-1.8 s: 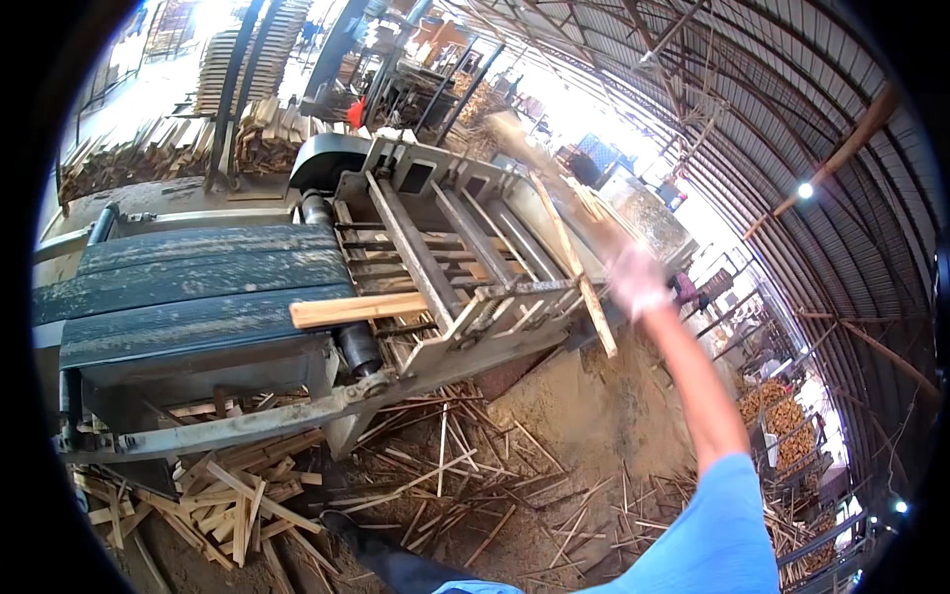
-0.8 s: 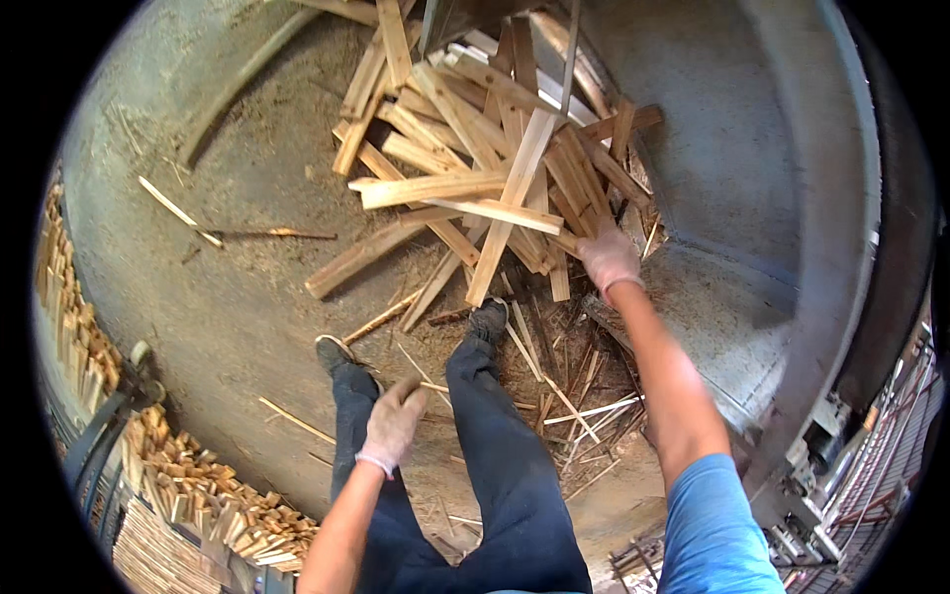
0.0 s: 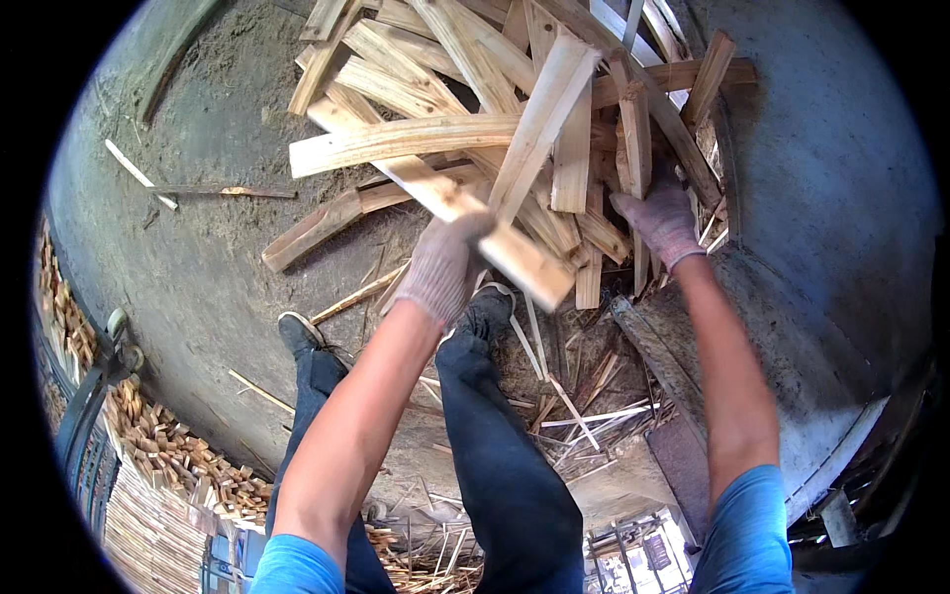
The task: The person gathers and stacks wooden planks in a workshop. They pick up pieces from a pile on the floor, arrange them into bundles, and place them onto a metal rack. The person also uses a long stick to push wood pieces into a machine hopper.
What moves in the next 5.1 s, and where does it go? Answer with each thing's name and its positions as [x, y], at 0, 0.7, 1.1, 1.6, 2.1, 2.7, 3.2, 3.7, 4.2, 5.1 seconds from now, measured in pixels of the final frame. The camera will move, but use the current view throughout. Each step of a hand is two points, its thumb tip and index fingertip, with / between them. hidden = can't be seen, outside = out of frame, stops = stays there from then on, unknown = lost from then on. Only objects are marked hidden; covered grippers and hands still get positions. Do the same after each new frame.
bundle of wooden planks: [634, 156] [339, 204] [299, 217] stops
pale wooden plank: [445, 200] [258, 215] [256, 209] [260, 233] stops
bark-edged wooden slat: hidden hidden [408, 183] [451, 203] [399, 354] [179, 370] [201, 319] [201, 319] [237, 313] [280, 219]
small bunch of wooden slats: hidden hidden hidden [531, 141] [531, 139] [477, 174] [336, 203] [326, 187] hidden hidden
brown wooden slat: hidden hidden hidden hidden hidden hidden [514, 302] [544, 315] [514, 397] [448, 245]
left hand: [493, 213]/[482, 211] [335, 296]/[333, 273] [308, 266]/[280, 249] [424, 223]/[419, 213] [396, 443]/[369, 434] [259, 443]/[276, 445] [279, 347]/[260, 339] [309, 316]/[285, 308] [265, 324]/[257, 336] [474, 408]/[457, 359]
right hand: [614, 198]/[647, 157] [259, 228]/[323, 183] [451, 162]/[509, 88] [519, 174]/[564, 111] [505, 202]/[557, 188] [437, 250]/[475, 234] [338, 275]/[378, 231] [559, 280]/[577, 282] [526, 374]/[540, 372] [488, 409]/[506, 382]

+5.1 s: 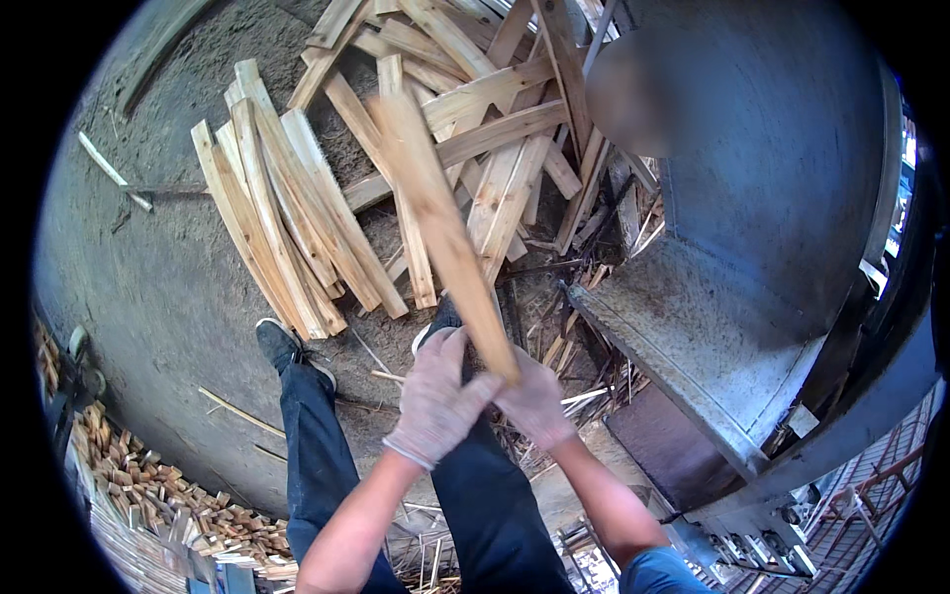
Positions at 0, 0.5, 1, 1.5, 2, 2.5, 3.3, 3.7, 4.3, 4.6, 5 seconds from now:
narrow knotted wooden slat: hidden hidden [596, 126] [408, 164] [269, 289] [287, 314] [196, 302] stops
narrow wooden slat: hidden hidden hidden hidden [184, 217] [240, 248] [168, 281] stops
left hand: [483, 373]/[461, 334] [416, 425]/[398, 395] [415, 405]/[400, 383] [426, 364]/[391, 326] [284, 319]/[262, 295] [280, 335]/[263, 313] [263, 287]/[228, 275] [293, 257]/[252, 245] [477, 149]/[470, 94] [470, 202]/[443, 166] [451, 270]/[439, 256]
right hand: [484, 383]/[495, 359] [575, 227]/[608, 217] [587, 102]/[605, 92] [450, 209]/[462, 180] [235, 293]/[272, 238] [373, 312]/[380, 319] [398, 188]/[450, 161] [357, 241]/[378, 201] [531, 189]/[556, 196] [514, 188]/[513, 204] [463, 243]/[464, 244]

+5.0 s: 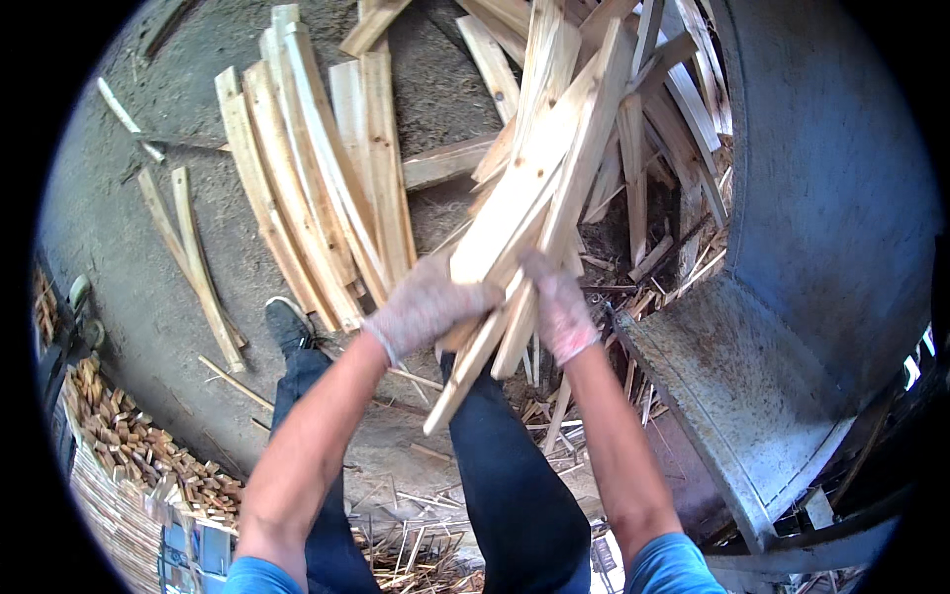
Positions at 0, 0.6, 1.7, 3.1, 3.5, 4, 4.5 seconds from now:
bundle of wooden planks: [315, 178] [322, 224] [338, 218] [338, 374] [338, 476] [331, 463] [336, 487]
left hand: [505, 293]/[489, 267] [353, 374]/[339, 347] [289, 238]/[279, 231] [308, 436]/[336, 399] [320, 512]/[342, 475] [297, 469]/[336, 457] [312, 498]/[347, 480]
right hand: [520, 257]/[516, 252] [342, 329]/[367, 302] [387, 212]/[426, 201] [413, 406]/[437, 385] [395, 494]/[412, 472] [326, 458]/[361, 449] [336, 491]/[363, 472]

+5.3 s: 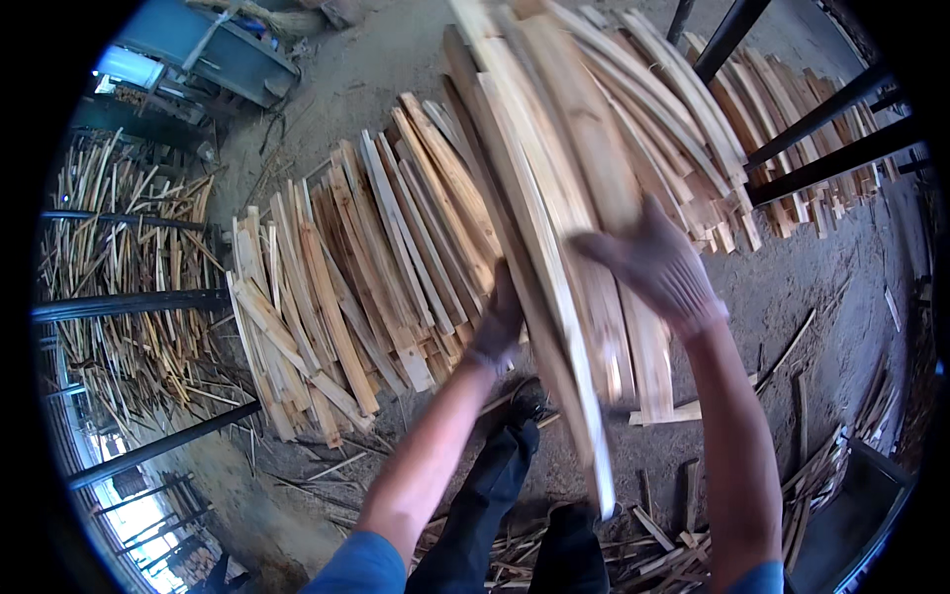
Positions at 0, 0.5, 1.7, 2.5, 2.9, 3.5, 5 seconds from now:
bundle of wooden planks: [564, 223] [527, 197] hidden hidden hidden hidden hidden
bundle of pale wooden planks: hidden hidden hidden hidden [668, 554] [686, 523] [676, 493]
left hand: [500, 262]/[518, 264] [515, 257]/[464, 236] [605, 548]/[606, 524] [644, 569]/[641, 551] [638, 584]/[633, 568] [680, 544]/[685, 519] [678, 510]/[676, 490]
right hand: [570, 251]/[620, 206] [636, 324]/[664, 316] [621, 580]/[618, 579] [661, 560]/[672, 564] [682, 545]/[686, 546] [673, 549]/[672, 550] [682, 570]/[693, 579]

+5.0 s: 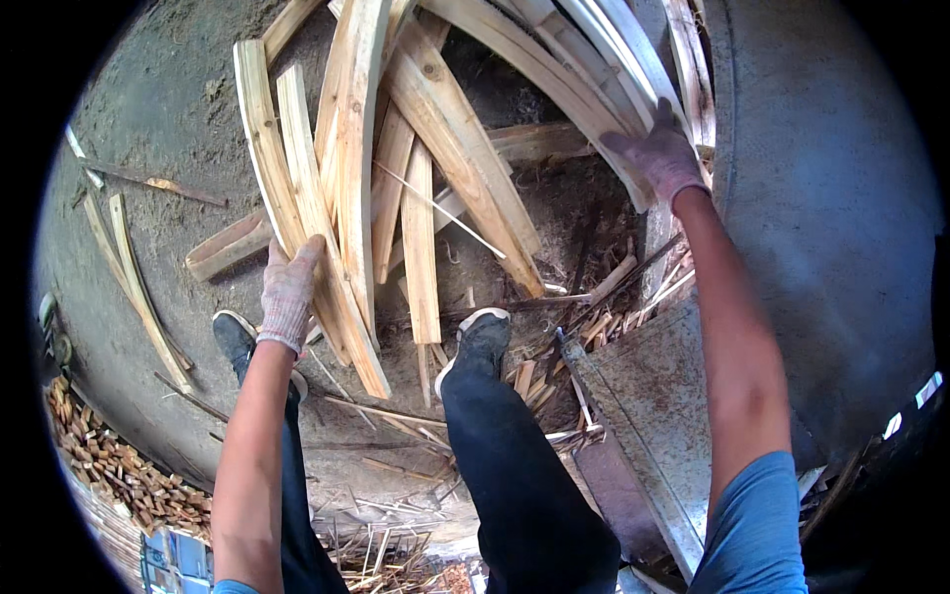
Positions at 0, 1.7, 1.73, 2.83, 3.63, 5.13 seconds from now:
bundle of pale wooden planks: [312, 215] [318, 202] [321, 204] [288, 234] [326, 186] [323, 192]
dark tan wooden slat: hidden hidden hidden [553, 162] [587, 126] [160, 250]
left hand: [316, 238]/[293, 232] [300, 251]/[260, 209] [306, 247]/[261, 200] [311, 415]/[304, 371] [222, 288]/[193, 261] [280, 192]/[238, 184]
right hand: [601, 136]/[664, 93] [442, 213]/[440, 232] [448, 208]/[443, 230] [339, 203]/[371, 195] [548, 187]/[618, 177] [391, 312]/[416, 250]

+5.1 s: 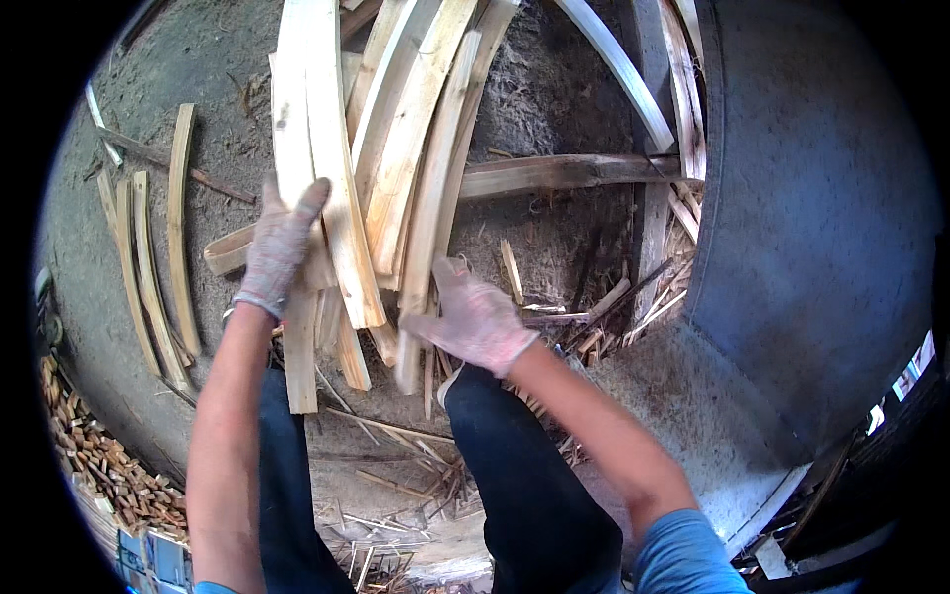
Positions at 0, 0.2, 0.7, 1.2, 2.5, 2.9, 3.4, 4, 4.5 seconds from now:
bundle of pale wooden planks: [364, 193] [365, 194] [370, 186] [414, 240] [381, 468] [337, 512] [345, 463] [317, 542] [196, 545]
long white wooden slat: [623, 71] [623, 71] [524, 133] [481, 218] hidden hidden hidden hidden hidden
left hand: [331, 184]/[276, 173] [350, 201]/[294, 168] [319, 181]/[253, 175] [390, 233]/[364, 219] [342, 526]/[342, 486] [295, 517]/[313, 491] [305, 460]/[334, 447] [295, 556]/[312, 535] outside/[233, 564]
right hand: [419, 314]/[444, 259] [573, 143]/[618, 115] [513, 192]/[542, 178] [479, 248]/[454, 248] [425, 535]/[419, 522] [371, 517]/[368, 500] [367, 448]/[354, 432] [323, 553]/[328, 543] outside/[224, 574]

